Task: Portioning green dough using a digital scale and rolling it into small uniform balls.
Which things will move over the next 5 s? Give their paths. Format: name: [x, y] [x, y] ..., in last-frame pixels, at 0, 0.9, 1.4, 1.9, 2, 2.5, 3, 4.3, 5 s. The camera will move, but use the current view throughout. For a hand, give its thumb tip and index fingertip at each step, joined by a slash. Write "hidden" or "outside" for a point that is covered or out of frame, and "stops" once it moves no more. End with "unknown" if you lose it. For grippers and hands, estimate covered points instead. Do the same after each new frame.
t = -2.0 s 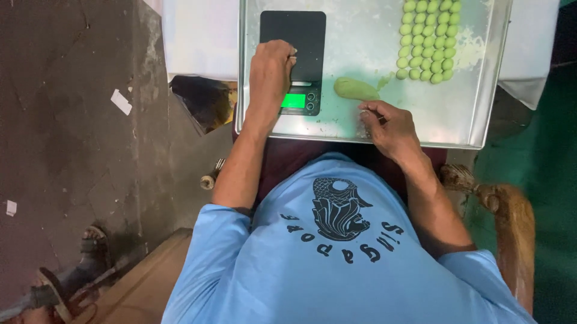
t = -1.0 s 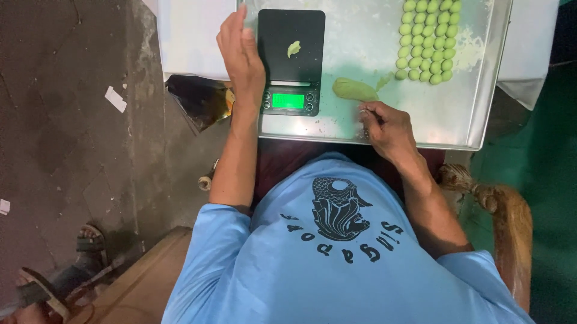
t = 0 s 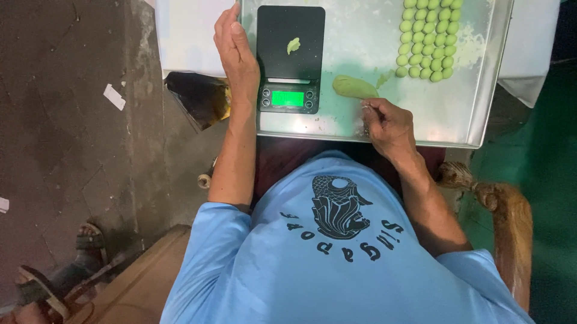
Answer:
large green dough log: [354, 87] [355, 87] [355, 87] [350, 93] [348, 95] [345, 99] [345, 99] [346, 97] [355, 103]
left hand: [233, 29]/[237, 5] [234, 38]/[241, 15] [239, 41]/[245, 21] [295, 106]/[311, 73] [340, 108]/[343, 93] [355, 124]/[357, 120] [291, 49]/[291, 30] [257, 49]/[255, 27] [256, 50]/[254, 28]
right hand: [368, 110]/[363, 104] [375, 101]/[381, 95] [382, 103]/[383, 104] [371, 110]/[373, 104] [368, 111]/[370, 104] [361, 123]/[362, 120] [362, 115]/[356, 110] [335, 113]/[352, 80] [364, 110]/[365, 88]

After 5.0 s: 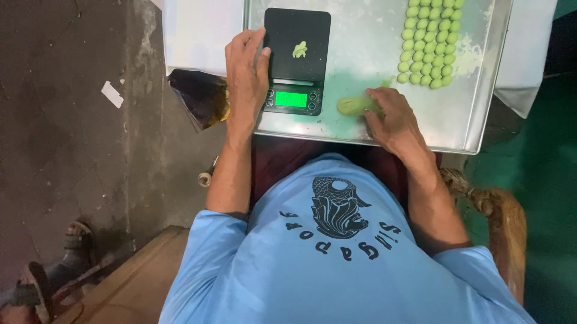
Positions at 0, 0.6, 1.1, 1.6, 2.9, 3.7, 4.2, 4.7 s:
left hand: [265, 51]/[264, 30] [292, 42]/[292, 23] [299, 44]/[295, 22] [282, 50]/[280, 29] [318, 92]/[322, 93] [298, 47]/[293, 57] [269, 40]/[267, 18] [265, 43]/[264, 24]
right hand: [367, 113]/[368, 92] [377, 107]/[377, 93] [379, 110]/[382, 95] [381, 112]/[378, 106] [356, 114]/[360, 106] [367, 110]/[370, 105] [378, 104]/[374, 106] [381, 101]/[377, 106]

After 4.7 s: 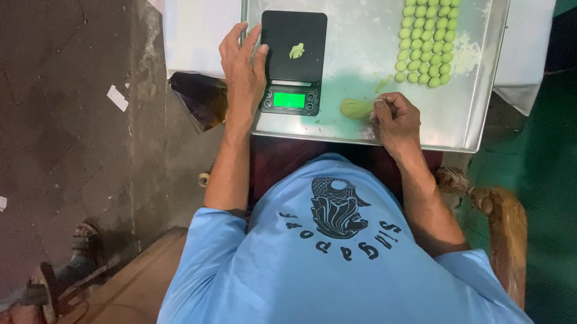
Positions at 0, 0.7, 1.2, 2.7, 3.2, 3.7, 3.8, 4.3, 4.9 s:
small green dough portion: [297, 50] [297, 50] [297, 50] [356, 112] [349, 123] [342, 115] [341, 116] [349, 128] [349, 127]
left hand: [261, 46]/[260, 27] [267, 46]/[265, 26] [274, 46]/[273, 26] [359, 119]/[360, 106] [350, 116]/[353, 117] [340, 113]/[343, 108] [339, 112]/[340, 113] [349, 119]/[349, 128] [351, 126]/[357, 120]
right hand: [378, 102]/[374, 106] [379, 101]/[376, 104] [381, 100]/[378, 104] [355, 113]/[361, 104] [348, 117]/[352, 111] [350, 115]/[348, 111] [341, 120]/[346, 108] [348, 125]/[350, 112] [348, 127]/[347, 136]

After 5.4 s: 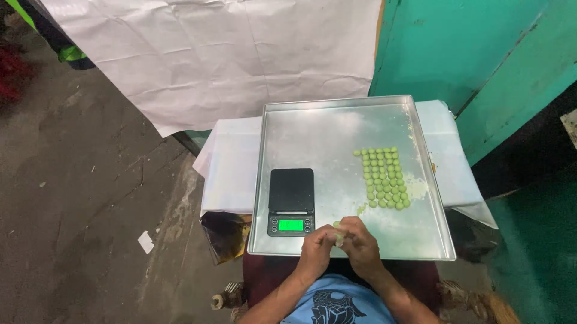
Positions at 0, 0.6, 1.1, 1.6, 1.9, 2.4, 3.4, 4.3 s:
small green dough portion: [339, 239] [330, 235] [327, 229] [331, 231] [332, 234] [333, 228] [324, 231] [331, 239]
left hand: [335, 234]/[342, 239] [327, 231]/[328, 247] [324, 226]/[324, 236] [329, 227]/[337, 230] [330, 229]/[332, 229] [333, 232]/[330, 223] [316, 231]/[323, 244] [326, 231]/[331, 244]
right hand: [338, 241]/[338, 229] [332, 234]/[325, 231] [328, 233]/[324, 225] [329, 234]/[335, 226] [333, 236]/[331, 231] [337, 231]/[331, 221] [327, 230]/[324, 227] [330, 240]/[332, 234]

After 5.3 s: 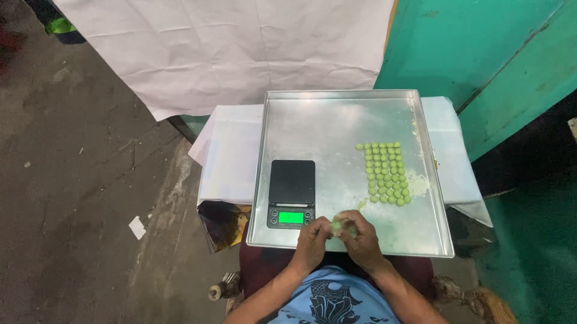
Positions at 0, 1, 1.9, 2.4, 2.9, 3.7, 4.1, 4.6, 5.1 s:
small green dough portion: [336, 227] [332, 229] [342, 233] [341, 229] [340, 223] [341, 227] [337, 229] [342, 229] [350, 231]
left hand: [331, 224]/[330, 237] [327, 221]/[330, 237] [338, 224]/[338, 238] [337, 222]/[340, 234] [338, 226]/[339, 225] [338, 227]/[342, 230] [334, 222]/[336, 228] [341, 227]/[340, 232] [347, 221]/[350, 227]
right hand: [336, 230]/[338, 222] [332, 232]/[333, 223] [340, 232]/[341, 228] [340, 229]/[341, 227] [339, 228]/[340, 224] [345, 219]/[344, 216] [342, 226]/[341, 225] [346, 225]/[348, 225] [351, 232]/[357, 224]

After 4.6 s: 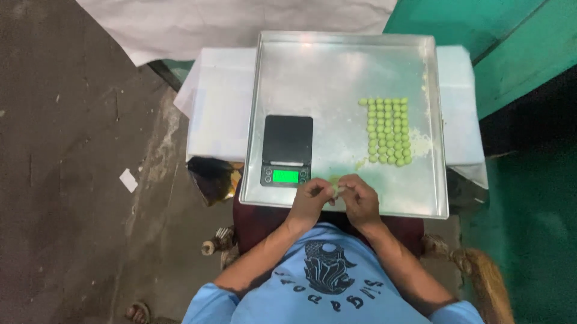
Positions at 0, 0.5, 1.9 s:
left hand: [336, 188]/[334, 192] [343, 182]/[345, 188] [332, 187]/[331, 181]

